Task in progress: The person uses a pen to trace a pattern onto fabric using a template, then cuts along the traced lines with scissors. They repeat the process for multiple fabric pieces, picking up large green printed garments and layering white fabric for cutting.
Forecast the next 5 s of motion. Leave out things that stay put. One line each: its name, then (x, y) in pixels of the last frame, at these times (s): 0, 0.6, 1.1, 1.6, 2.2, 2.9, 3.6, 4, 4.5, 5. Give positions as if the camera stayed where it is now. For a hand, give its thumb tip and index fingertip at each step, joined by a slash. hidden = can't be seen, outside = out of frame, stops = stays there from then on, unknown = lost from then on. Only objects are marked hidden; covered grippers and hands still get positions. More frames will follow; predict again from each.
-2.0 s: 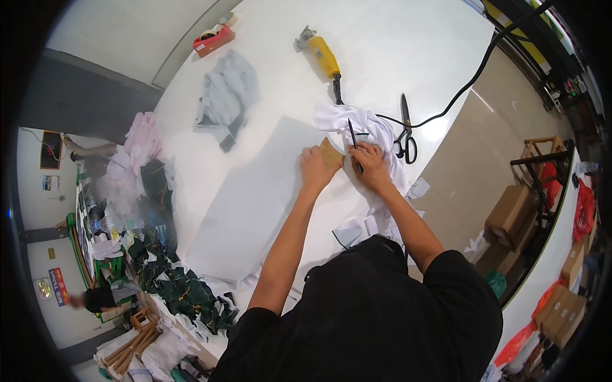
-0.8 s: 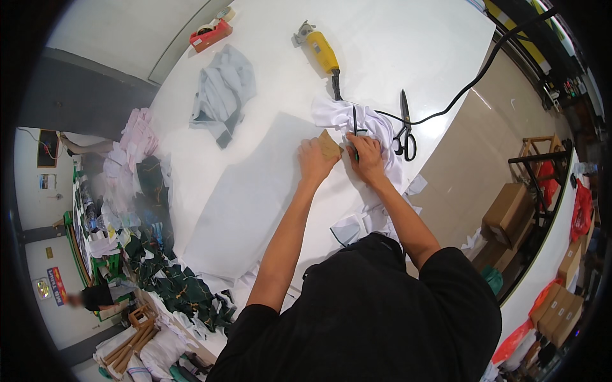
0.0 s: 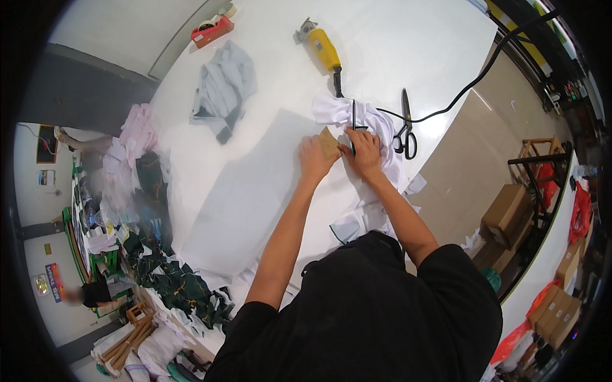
black pen with green end: (354, 124) (353, 123) (353, 122) (340, 107) (324, 129) (313, 147) (311, 149) (311, 150) (311, 133) (326, 115)
brown cardboard template: (329, 143) (327, 146) (326, 146) (328, 147) (332, 152) (337, 159) (338, 160) (338, 161) (331, 152) (329, 147)
left hand: (338, 155)/(318, 138) (326, 153)/(316, 139) (349, 178)/(336, 156) (359, 172)/(341, 153) (366, 169)/(346, 153) (366, 166)/(348, 148) (367, 167)/(349, 148) (367, 167)/(349, 148) (367, 166)/(347, 149) (365, 166)/(345, 150)
right hand: (344, 147)/(348, 132) (343, 147)/(347, 132) (344, 146)/(348, 131) (349, 99)/(342, 103) (324, 139)/(325, 137) (320, 158)/(322, 155) (319, 159)/(321, 154) (320, 158)/(321, 153) (315, 141)/(316, 137) (323, 125)/(323, 120)

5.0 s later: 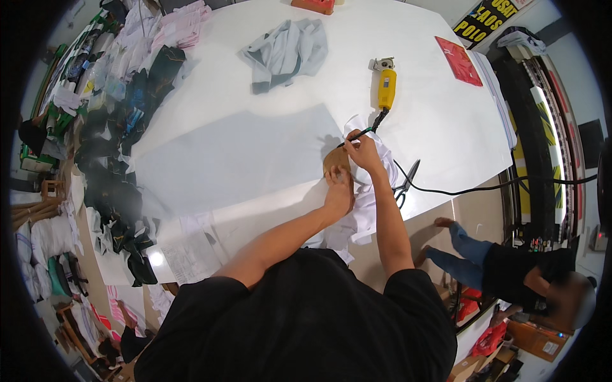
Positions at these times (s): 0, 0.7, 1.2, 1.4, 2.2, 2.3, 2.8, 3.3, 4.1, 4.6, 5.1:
black pen with green end: (357, 137) (372, 179) (355, 191) stops
brown cardboard template: (336, 161) (334, 165) (342, 199) (349, 203) stops
black tailor scissors: (406, 184) (406, 184) (407, 187) (407, 185) (381, 257) (358, 253) (330, 208) (329, 203) (326, 207) (322, 198) (318, 198)
left hand: (351, 196)/(345, 172) (342, 200)/(340, 176) (332, 228)/(340, 218) (338, 224)/(344, 216) (251, 183)/(232, 148) (252, 188)/(234, 150) (255, 193)/(238, 150) unknown
right hand: (347, 142)/(348, 138) (364, 182)/(365, 188) (393, 196)/(395, 200) (390, 192)/(397, 198) (382, 263)/(377, 271) (365, 257)/(358, 267) (335, 215)/(341, 226) (333, 214)/(341, 223) (328, 216)/(334, 226) (324, 203)/(328, 215) (320, 203)/(324, 215)

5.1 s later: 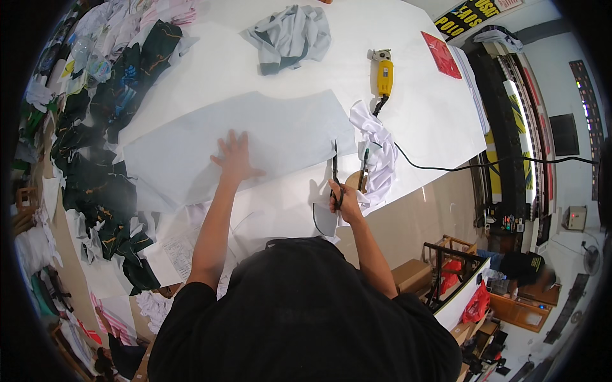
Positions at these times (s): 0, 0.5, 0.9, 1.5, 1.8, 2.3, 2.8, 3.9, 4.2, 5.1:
black tailor scissors: (336, 176) (330, 177) (328, 176) (324, 167) (320, 164) (319, 155) (318, 151) (321, 140) (324, 138) (327, 135)
right hand: (332, 182)/(334, 194) (326, 181)/(327, 194) (323, 179)/(323, 193) (319, 168)/(318, 183) (314, 164)/(312, 180) (318, 149)/(312, 164) (316, 147)/(307, 161) (322, 133)/(307, 147) (324, 130)/(310, 142) (328, 127)/(313, 139)

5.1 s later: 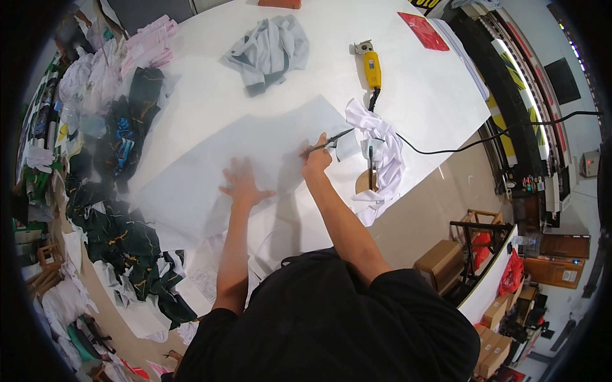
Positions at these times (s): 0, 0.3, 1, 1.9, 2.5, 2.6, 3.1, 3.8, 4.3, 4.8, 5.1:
black tailor scissors: (326, 143) (330, 153) (350, 194) (314, 194) (316, 168) (314, 169) (313, 170) (315, 175) stops
light grey folded fabric panel: (242, 168) (243, 168) (233, 173) (255, 51) hidden hidden hidden hidden hidden hidden hidden
green printed fabric panel with pale reverse: hidden hidden hidden hidden hidden hidden (112, 236) (108, 238) (100, 222) (35, 217) (65, 197)
left hand: (272, 195)/(245, 159) (272, 195)/(245, 159) (211, 166)/(196, 160) (239, 145)/(232, 140) (197, 245)/(193, 245) (179, 247)/(174, 248) (136, 237)/(132, 244) (102, 250)/(103, 251) (98, 233)/(100, 235) unknown
right hand: (327, 133)/(315, 148) (328, 147)/(318, 160) (341, 202)/(346, 212) (320, 208)/(334, 197) (333, 185)/(337, 173) (331, 185)/(339, 176) (315, 194)/(327, 189) (152, 229)/(152, 219) (287, 207)/(288, 203) (52, 234)/(29, 175) unknown

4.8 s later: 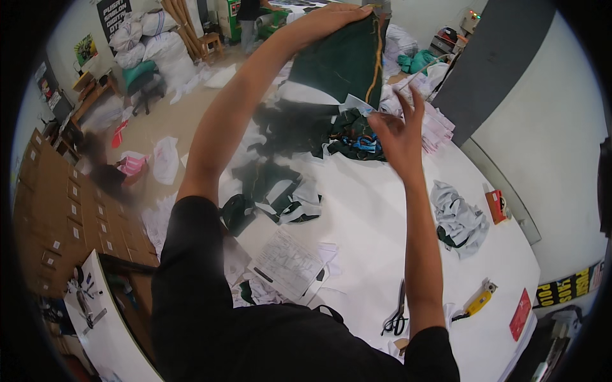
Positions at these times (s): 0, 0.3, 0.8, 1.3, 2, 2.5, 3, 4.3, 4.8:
black tailor scissors: (398, 312) (398, 312) (398, 312) (398, 312) (401, 298) (396, 327) stops
green printed fabric panel with pale reverse: (339, 67) (364, 110) (420, 129) (458, 122) (387, 212) (396, 215) (393, 230) (370, 223) (374, 229)
left hand: (371, 7)/(361, 22) (364, 26)/(354, 21) (375, 4)/(364, 4) (384, 16)/(375, 6) (344, 252)/(346, 246) (379, 275)/(384, 272) (355, 243)/(365, 234) (259, 215)/(264, 209) (288, 174)/(292, 173)
right hand: (375, 115)/(410, 88) (455, 63)/(447, 48) (536, 85)/(530, 83) (582, 175)/(578, 158) (394, 302)/(404, 299) (376, 291)/(396, 280) (433, 316)/(435, 310) (442, 310)/(441, 307) (444, 282)/(440, 286)

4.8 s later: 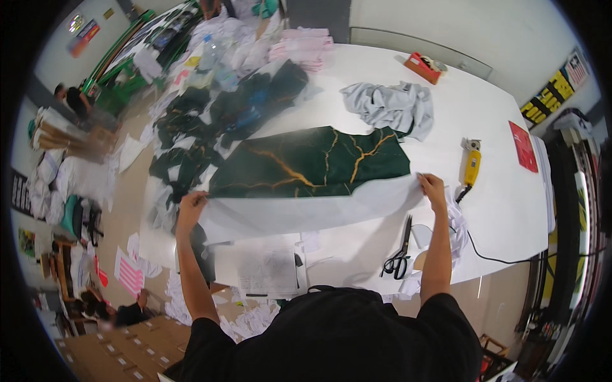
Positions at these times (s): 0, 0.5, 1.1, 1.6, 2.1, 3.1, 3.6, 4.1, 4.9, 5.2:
green printed fabric panel with pale reverse: (311, 181) (303, 164) (299, 167) (302, 170) (304, 174) (281, 141) (301, 183) (308, 185) stops
left hand: (205, 201)/(207, 197) (211, 144)/(207, 145) (268, 209)/(267, 218) (253, 198)/(256, 202) (228, 193)/(231, 195) (164, 188)/(166, 183) (221, 216)/(221, 217) (223, 226)/(221, 223) (230, 223)/(229, 224) (228, 224)/(228, 223)
right hand: (420, 176)/(419, 181) (397, 133)/(399, 135) (415, 180)/(422, 180) (431, 175)/(430, 179) (450, 173)/(447, 173) (466, 144)/(464, 147) (422, 185)/(423, 189) (431, 191)/(431, 193) (431, 185)/(433, 189) (433, 185)/(434, 187)

